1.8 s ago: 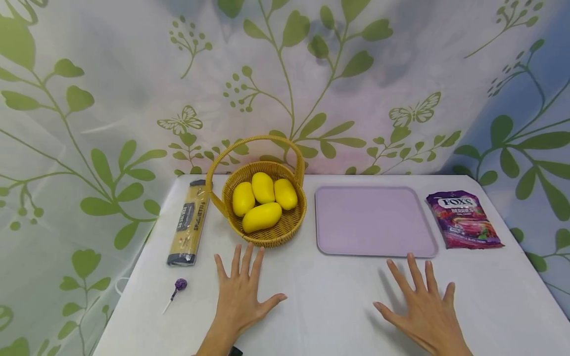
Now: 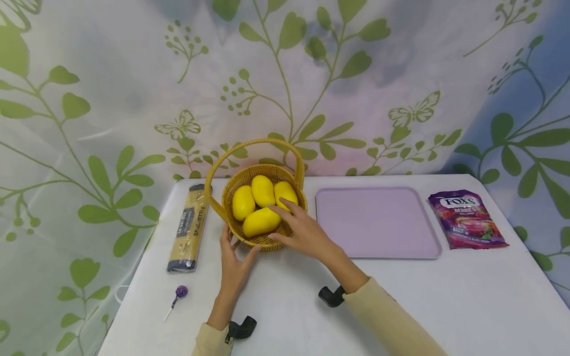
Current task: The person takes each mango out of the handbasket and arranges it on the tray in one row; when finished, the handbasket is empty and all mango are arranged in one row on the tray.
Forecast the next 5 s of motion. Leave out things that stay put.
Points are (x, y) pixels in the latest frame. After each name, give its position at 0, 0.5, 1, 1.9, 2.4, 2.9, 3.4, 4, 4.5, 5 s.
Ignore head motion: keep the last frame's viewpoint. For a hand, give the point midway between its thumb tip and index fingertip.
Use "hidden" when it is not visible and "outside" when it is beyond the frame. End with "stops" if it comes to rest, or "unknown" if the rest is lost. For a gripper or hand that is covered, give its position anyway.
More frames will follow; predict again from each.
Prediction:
yellow mango: (262, 222) (260, 223) (257, 224) (260, 227) (260, 223) (283, 212) (328, 212) (338, 217) stops
right hand: (274, 223) (264, 226) (257, 230) (257, 232) (258, 228) (285, 218) (328, 219) (338, 225) stops

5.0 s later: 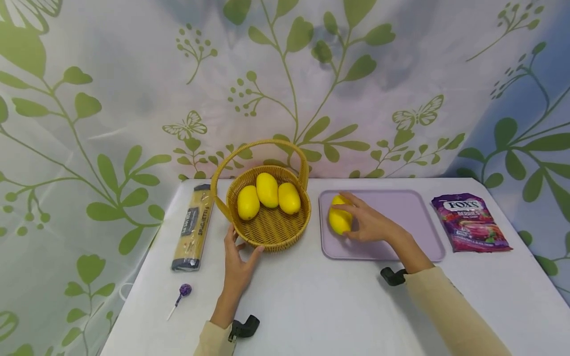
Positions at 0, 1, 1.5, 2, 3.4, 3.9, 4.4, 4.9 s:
right hand: (343, 223) (292, 216) (269, 205) (264, 199) (264, 206) (263, 204) (263, 197) (276, 198)

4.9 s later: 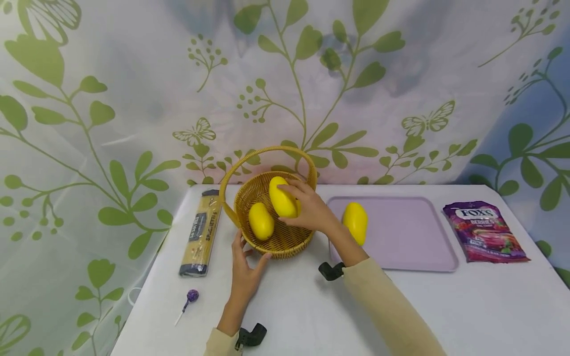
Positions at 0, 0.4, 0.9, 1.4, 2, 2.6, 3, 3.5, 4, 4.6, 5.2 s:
yellow mango: (283, 198) (309, 202) (348, 206) (374, 213) (382, 220) (381, 224) (377, 225) stops
right hand: (283, 204) (310, 209) (349, 214) (376, 218) (384, 224) (380, 228) (376, 229) (373, 230) (372, 225) (333, 212) (291, 217)

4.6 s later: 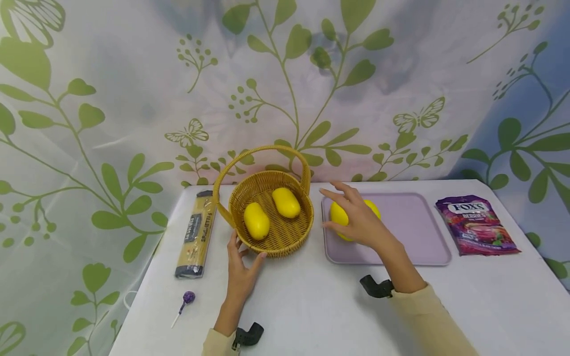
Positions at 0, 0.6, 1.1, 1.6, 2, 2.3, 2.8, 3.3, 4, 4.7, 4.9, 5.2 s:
yellow mango: (286, 202) (286, 202) (285, 202) (280, 206) (277, 208) (277, 209) (276, 208) (276, 208) (291, 200) (342, 206) (358, 207) (383, 209)
right hand: (326, 210) (285, 216) (281, 210) (279, 213) (280, 217) (280, 217) (279, 215) (279, 214) (295, 208) (346, 216) (362, 217) (387, 218)

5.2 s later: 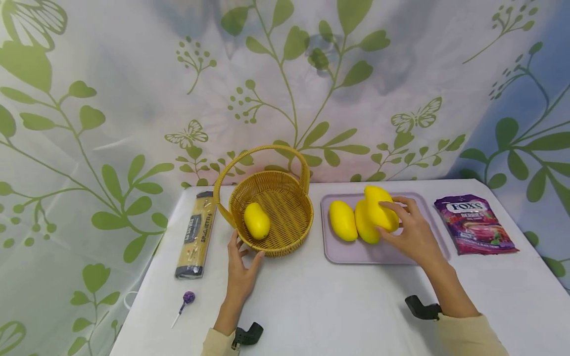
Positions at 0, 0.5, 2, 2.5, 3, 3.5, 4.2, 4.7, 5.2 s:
yellow mango: (381, 209) (397, 216) (394, 225) stops
right hand: (385, 218) (399, 226) (395, 230) (368, 219) (316, 225) (290, 222) (269, 220) (259, 219) (256, 222)

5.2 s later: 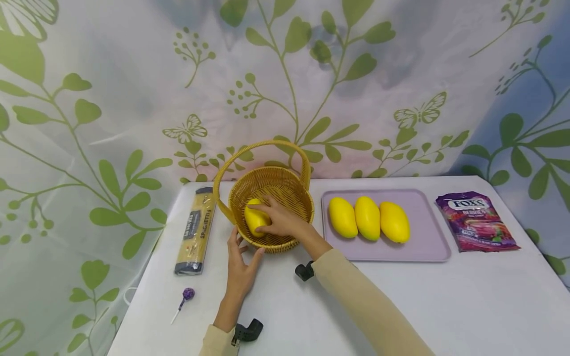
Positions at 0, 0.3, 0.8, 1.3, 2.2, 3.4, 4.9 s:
yellow mango: (256, 218) (256, 217) (257, 218) (257, 218) (265, 218) (371, 204) (421, 221)
right hand: (256, 219) (255, 224) (258, 226) (258, 226) (267, 228) (376, 215) (422, 231)

